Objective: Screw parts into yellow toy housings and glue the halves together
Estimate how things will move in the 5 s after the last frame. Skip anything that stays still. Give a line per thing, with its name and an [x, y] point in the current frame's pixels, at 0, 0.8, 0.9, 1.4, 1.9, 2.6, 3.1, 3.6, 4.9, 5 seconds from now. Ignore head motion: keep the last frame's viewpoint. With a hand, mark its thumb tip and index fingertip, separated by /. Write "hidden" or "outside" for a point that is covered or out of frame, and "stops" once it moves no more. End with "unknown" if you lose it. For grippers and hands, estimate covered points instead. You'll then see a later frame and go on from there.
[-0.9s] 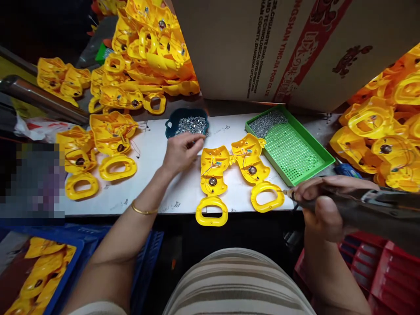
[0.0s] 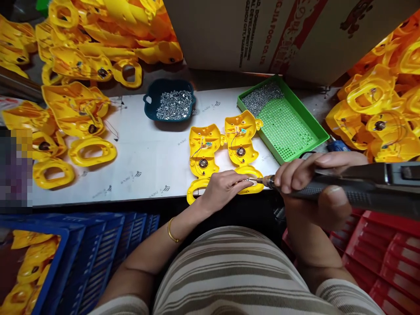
grey electric screwdriver: [358, 186] [339, 183] [339, 184] [345, 171] [343, 138] [331, 140] [328, 151] [332, 173] [321, 173] [323, 171]
left hand: [253, 184]/[254, 180] [252, 185]/[254, 182] [252, 184]/[254, 183] [253, 186]/[248, 171] [248, 190]/[259, 178] [246, 193]/[258, 179] [256, 196]/[257, 181] [251, 176]/[253, 173] [253, 183]/[253, 183] [254, 184]/[253, 178]
right hand: [326, 191]/[304, 168] [305, 189]/[303, 168] [306, 188]/[303, 169] [313, 177]/[309, 153] [275, 147]/[279, 128] [268, 152]/[274, 132] [283, 160]/[289, 137] [318, 182]/[318, 150] [302, 185]/[289, 158] [310, 185]/[293, 156]

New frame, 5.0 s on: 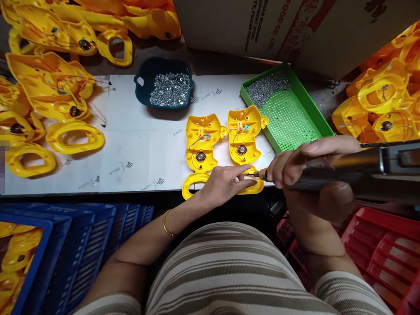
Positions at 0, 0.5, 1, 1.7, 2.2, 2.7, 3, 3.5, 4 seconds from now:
grey electric screwdriver: [351, 174] [347, 175] [365, 149] [348, 135] [373, 128] [405, 121] outside outside [390, 188]
yellow toy housing half with ring handle: [201, 157] [201, 157] [201, 157] [201, 157] [201, 157] [201, 157] [204, 152] [206, 147] [206, 147]
left hand: [254, 181]/[253, 174] [251, 175]/[246, 183] [257, 195]/[256, 170] [248, 189]/[262, 172] [248, 192]/[262, 172] [246, 199]/[254, 175] [218, 184]/[217, 152] [173, 98]/[170, 91] [173, 92]/[172, 91]
right hand: [331, 189]/[312, 153] [318, 191]/[300, 160] [313, 159]/[309, 134] [280, 145]/[282, 127] unknown

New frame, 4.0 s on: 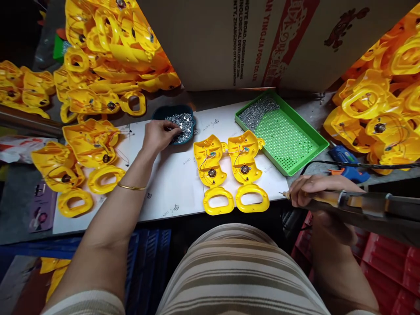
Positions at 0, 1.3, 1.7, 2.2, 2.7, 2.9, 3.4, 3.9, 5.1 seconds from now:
grey electric screwdriver: [361, 209] [324, 199] [315, 203] [318, 210] [331, 189] [320, 183] [306, 174] [301, 167] [300, 203]
left hand: [181, 130]/[180, 129] [245, 197]/[249, 183] [246, 196]/[251, 181] [250, 199]/[247, 181] [258, 211]/[267, 196] [257, 207]/[267, 196] [259, 208]/[268, 196] [258, 208]/[268, 198] [250, 193]/[253, 188]
right hand: [318, 216]/[307, 191] [294, 203]/[278, 191] [303, 212]/[290, 186] [316, 224]/[293, 190] [316, 189]/[304, 168] [287, 185]/[283, 167] [259, 182]/[261, 163] [256, 175]/[250, 157] [319, 226]/[289, 191]

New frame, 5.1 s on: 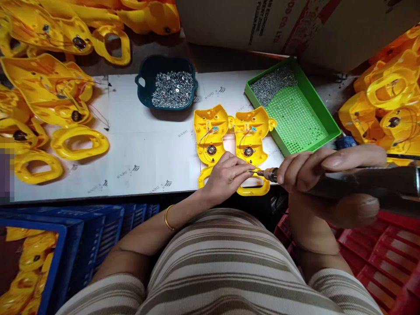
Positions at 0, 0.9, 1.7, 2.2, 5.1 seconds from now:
grey electric screwdriver: [354, 185] [353, 186] [360, 182] [350, 151] [332, 204]
yellow toy housing half with ring handle: [250, 151] [250, 151] [250, 151] [250, 152] [245, 160]
left hand: [253, 174]/[256, 169] [251, 174]/[255, 175] [254, 178]/[248, 165] [256, 192]/[267, 176] [166, 83]/[169, 80]
right hand: [379, 215]/[340, 169] [356, 209]/[327, 170] [347, 202]/[326, 163] [287, 161]/[284, 139] [328, 213]/[303, 190]

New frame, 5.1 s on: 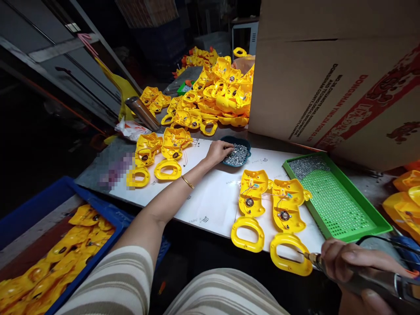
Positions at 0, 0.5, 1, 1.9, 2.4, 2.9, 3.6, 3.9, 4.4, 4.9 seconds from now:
grey electric screwdriver: [377, 283] [380, 284] [382, 294] [370, 291] [352, 242] [324, 215] [322, 211] [310, 209] [318, 217] [328, 222]
left hand: [233, 149]/[235, 147] [267, 227]/[263, 221] [272, 244]/[272, 238] [270, 251]/[274, 251] [252, 251]/[261, 227] [261, 257]/[268, 234] [260, 257]/[268, 234] [263, 258]/[268, 233] [257, 210]/[257, 207] [257, 209]/[256, 210]
right hand: [375, 291]/[346, 261] [385, 300]/[358, 261] outside/[352, 266] [331, 296]/[313, 254] [327, 243]/[317, 218] [285, 217]/[284, 200] [270, 211]/[271, 205] [288, 213]/[285, 198] [300, 221]/[296, 205] [310, 227]/[306, 210]

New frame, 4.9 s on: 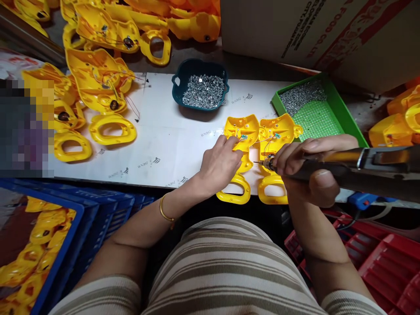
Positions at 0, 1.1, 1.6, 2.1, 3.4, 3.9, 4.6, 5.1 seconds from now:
grey electric screwdriver: [348, 168] [357, 173] [352, 186] [348, 187] [333, 157] [340, 157] [351, 157] [354, 186]
left hand: [240, 159]/[239, 160] [242, 159]/[240, 161] [250, 170]/[246, 170] [247, 174]/[248, 172] [243, 204]/[255, 188] [244, 200]/[255, 188] [250, 210]/[256, 191] [210, 102]/[212, 97]
right hand: [314, 178]/[309, 154] [335, 182]/[331, 154] [336, 202]/[326, 167] [342, 200]/[311, 186] [274, 167]/[271, 147] unknown

